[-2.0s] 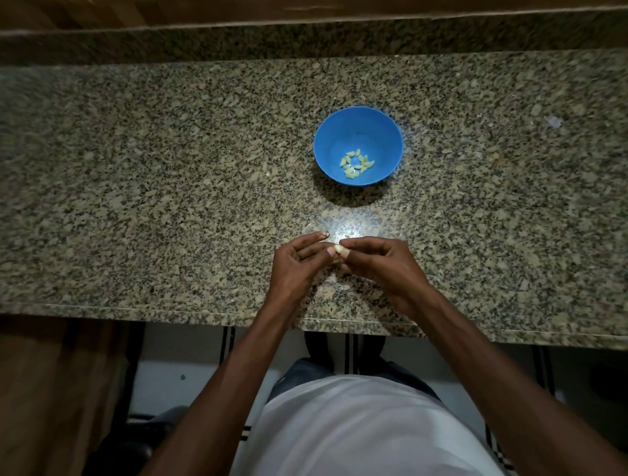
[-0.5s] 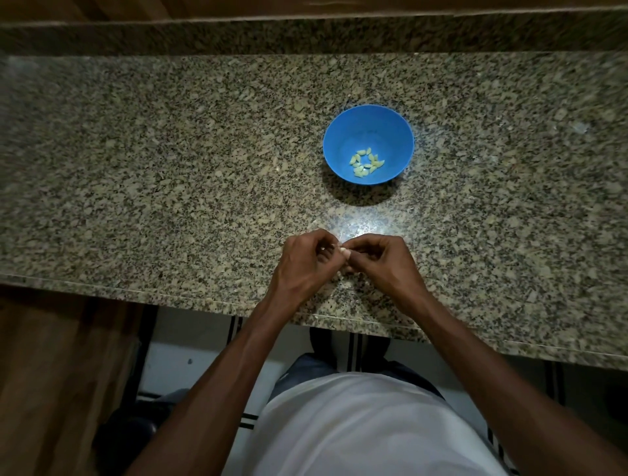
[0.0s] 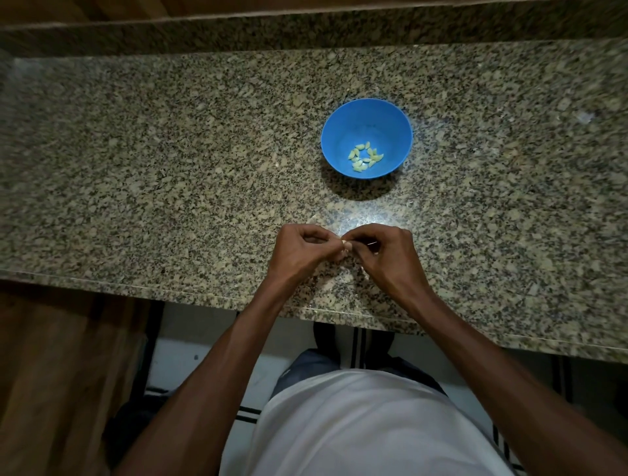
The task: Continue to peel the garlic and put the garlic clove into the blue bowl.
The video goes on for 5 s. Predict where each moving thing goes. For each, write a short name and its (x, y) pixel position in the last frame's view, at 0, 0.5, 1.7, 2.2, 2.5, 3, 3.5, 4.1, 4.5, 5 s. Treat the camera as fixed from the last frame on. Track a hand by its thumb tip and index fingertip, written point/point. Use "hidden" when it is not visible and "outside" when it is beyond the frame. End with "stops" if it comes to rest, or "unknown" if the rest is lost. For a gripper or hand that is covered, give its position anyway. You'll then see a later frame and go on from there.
small pale garlic clove: (345, 243) (344, 246) hidden (399, 200) stops
yellowish garlic clove: hidden hidden (339, 250) (337, 251) (341, 228) (339, 218) (339, 218) (354, 237) (358, 243) (365, 240)
left hand: (343, 246)/(339, 243) (337, 249)/(336, 246) (325, 242)/(322, 240) (312, 239)/(313, 237) (302, 234)/(302, 224) (318, 260)/(326, 251) (321, 240)/(324, 233) (309, 238)/(308, 228) (327, 252)/(328, 244) (324, 243)/(322, 230)
right hand: (350, 242)/(345, 238) (351, 248)/(348, 241) (417, 217)/(410, 220) (344, 256)/(335, 243) (353, 220)/(349, 214) (404, 256)/(394, 259) (351, 242)/(368, 213) (365, 239)/(361, 219) (361, 249)/(359, 233) (369, 245)/(364, 231)

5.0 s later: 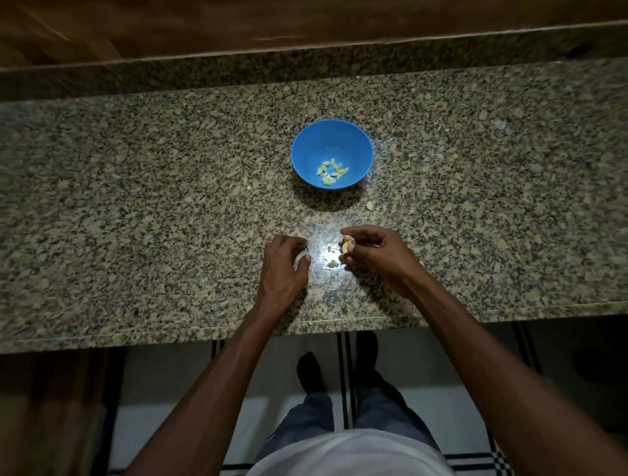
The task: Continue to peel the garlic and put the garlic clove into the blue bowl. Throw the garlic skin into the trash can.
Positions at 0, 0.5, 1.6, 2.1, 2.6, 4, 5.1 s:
yellowish garlic clove: (347, 244) (325, 234) stops
garlic skin scraps: (333, 264) (333, 264) (333, 264) (318, 276) hidden hidden hidden
left hand: (307, 254)/(303, 243) (300, 256)/(303, 243) (312, 264)/(301, 267) (286, 264)/(298, 255) (303, 277)/(306, 276) outside unknown
right hand: (351, 249)/(344, 236) (359, 228)/(351, 215) (332, 287)/(339, 272) (338, 281)/(332, 283) (321, 289)/(320, 292) outside outside

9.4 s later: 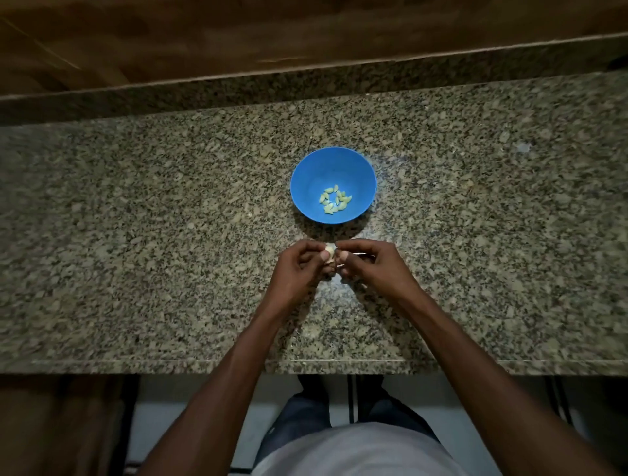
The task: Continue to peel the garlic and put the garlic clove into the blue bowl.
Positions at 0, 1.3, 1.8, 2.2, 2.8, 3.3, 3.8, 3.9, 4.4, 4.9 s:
yellowish garlic clove: (331, 252) (322, 270) (326, 265) (323, 264) (330, 264) (346, 263) (370, 269) (367, 273) (354, 291) (338, 300)
brown garlic root stub: hidden hidden hidden hidden hidden (320, 277) (330, 290) stops
left hand: (325, 254)/(327, 252) (323, 275)/(318, 272) (323, 269)/(320, 266) (323, 271)/(320, 268) (324, 269)/(321, 266) (322, 281)/(317, 275) (322, 258)/(315, 249) (297, 253)/(295, 253) (314, 282)/(307, 284) (302, 293)/(303, 307)
right hand: (344, 256)/(340, 246) (321, 274)/(325, 272) (333, 268)/(328, 263) (325, 269)/(326, 263) (332, 266)/(326, 263) (349, 264)/(346, 261) (375, 267)/(372, 265) (371, 273)/(367, 267) (358, 293)/(354, 289) (343, 308)/(338, 300)

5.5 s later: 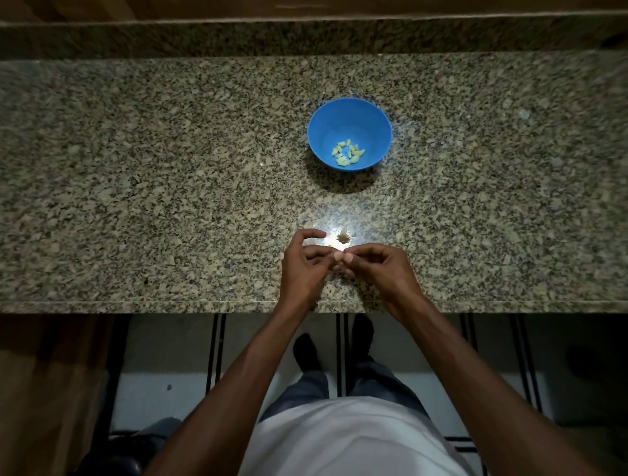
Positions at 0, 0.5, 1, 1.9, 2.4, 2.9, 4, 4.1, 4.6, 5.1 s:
yellowish garlic clove: (343, 255) hidden hidden (356, 228) (362, 215) (361, 219) (356, 234) stops
left hand: (341, 255)/(325, 237) (338, 259)/(315, 228) (341, 264)/(313, 222) (357, 233)/(351, 230) (362, 222)/(352, 212) (362, 220)/(333, 209) (349, 230)/(315, 224) (350, 232)/(315, 226) (360, 236)/(355, 231) (350, 232)/(347, 236)
right hand: (343, 256)/(346, 256) (365, 247)/(360, 254) (362, 249)/(362, 255) (360, 230)/(360, 226) (366, 221)/(364, 215) (368, 218)/(366, 217) (360, 232)/(348, 221) (359, 234)/(350, 228) (361, 236)/(357, 233) (361, 229)/(359, 230)

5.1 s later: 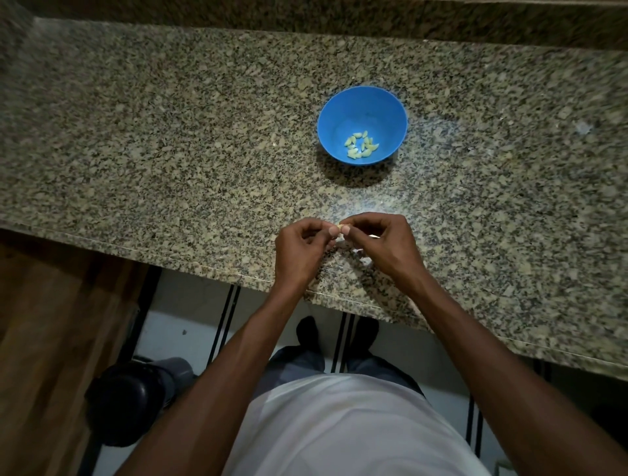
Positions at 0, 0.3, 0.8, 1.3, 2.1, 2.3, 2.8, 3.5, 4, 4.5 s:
yellowish garlic clove: (341, 228) (340, 227) (339, 230) (357, 220) (343, 218) (343, 219) (338, 226) (342, 233) stops
left hand: (335, 227)/(332, 230) (334, 228)/(330, 227) (335, 232)/(332, 233) (340, 232)/(335, 228) (334, 218)/(335, 213) (333, 221)/(335, 219) (333, 229)/(333, 225) (343, 237)/(335, 236) (341, 225)/(332, 231) (340, 233)/(337, 228)
right hand: (343, 225)/(344, 226) (344, 226)/(345, 219) (349, 235)/(347, 225) (362, 224)/(362, 221) (349, 222)/(348, 216) (351, 222)/(349, 215) (342, 223)/(341, 227) (345, 234)/(346, 231) stops

